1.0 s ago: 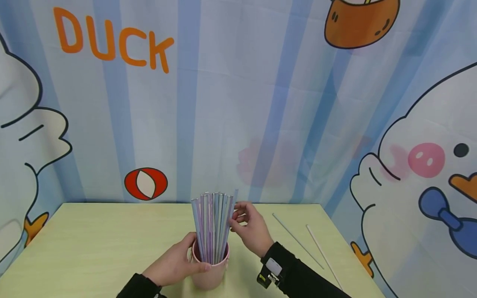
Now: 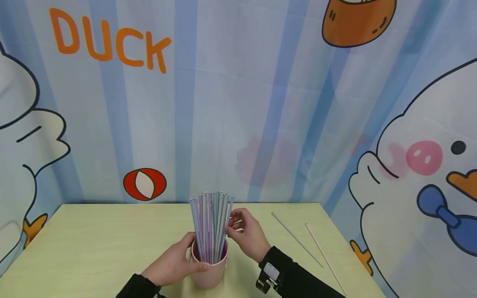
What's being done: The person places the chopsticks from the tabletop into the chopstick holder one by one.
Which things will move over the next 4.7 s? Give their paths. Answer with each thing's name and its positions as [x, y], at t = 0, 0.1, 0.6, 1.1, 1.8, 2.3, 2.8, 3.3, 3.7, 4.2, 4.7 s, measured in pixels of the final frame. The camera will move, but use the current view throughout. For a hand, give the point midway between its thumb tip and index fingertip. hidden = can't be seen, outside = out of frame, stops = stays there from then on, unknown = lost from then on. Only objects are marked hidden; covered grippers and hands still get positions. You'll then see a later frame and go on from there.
pale green straw-like chopstick: [297, 240] [297, 240] [297, 240] [297, 240] [289, 231] [288, 235] [284, 242] [274, 248] [270, 244] [262, 218] [253, 199]
right hand: [228, 217] [228, 217] [244, 214] [276, 217] [285, 229] [283, 233] [278, 236] [269, 237] [262, 228] [258, 204] [254, 187]

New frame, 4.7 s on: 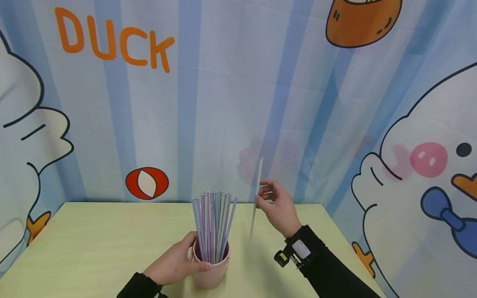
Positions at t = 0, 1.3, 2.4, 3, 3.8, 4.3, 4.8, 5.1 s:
pale green straw-like chopstick: [256, 199] [232, 225] [228, 231] [229, 229] hidden hidden hidden hidden
pale pink straw-like chopstick: [320, 241] [320, 241] [320, 241] [320, 241] [320, 241] [320, 241] [310, 237] [308, 243]
right hand: [256, 188] [236, 206] [229, 222] [243, 221] [300, 226] [309, 233] [306, 237] [302, 237]

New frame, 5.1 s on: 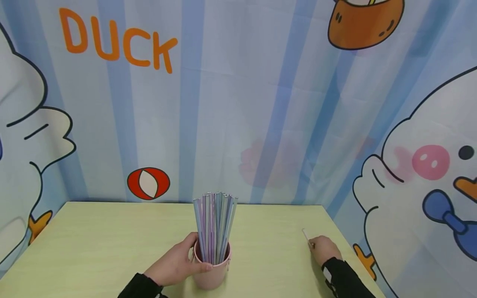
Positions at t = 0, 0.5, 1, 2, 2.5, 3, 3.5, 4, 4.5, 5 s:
pale pink straw-like chopstick: [311, 244] [297, 253] [286, 257] [262, 211] [250, 201] [239, 214] [232, 224] [229, 231] [230, 233] [234, 235]
right hand: [303, 239] [289, 240] [272, 234] [264, 184] [257, 180] [244, 189] [237, 204] [235, 213] [233, 217] [232, 220]

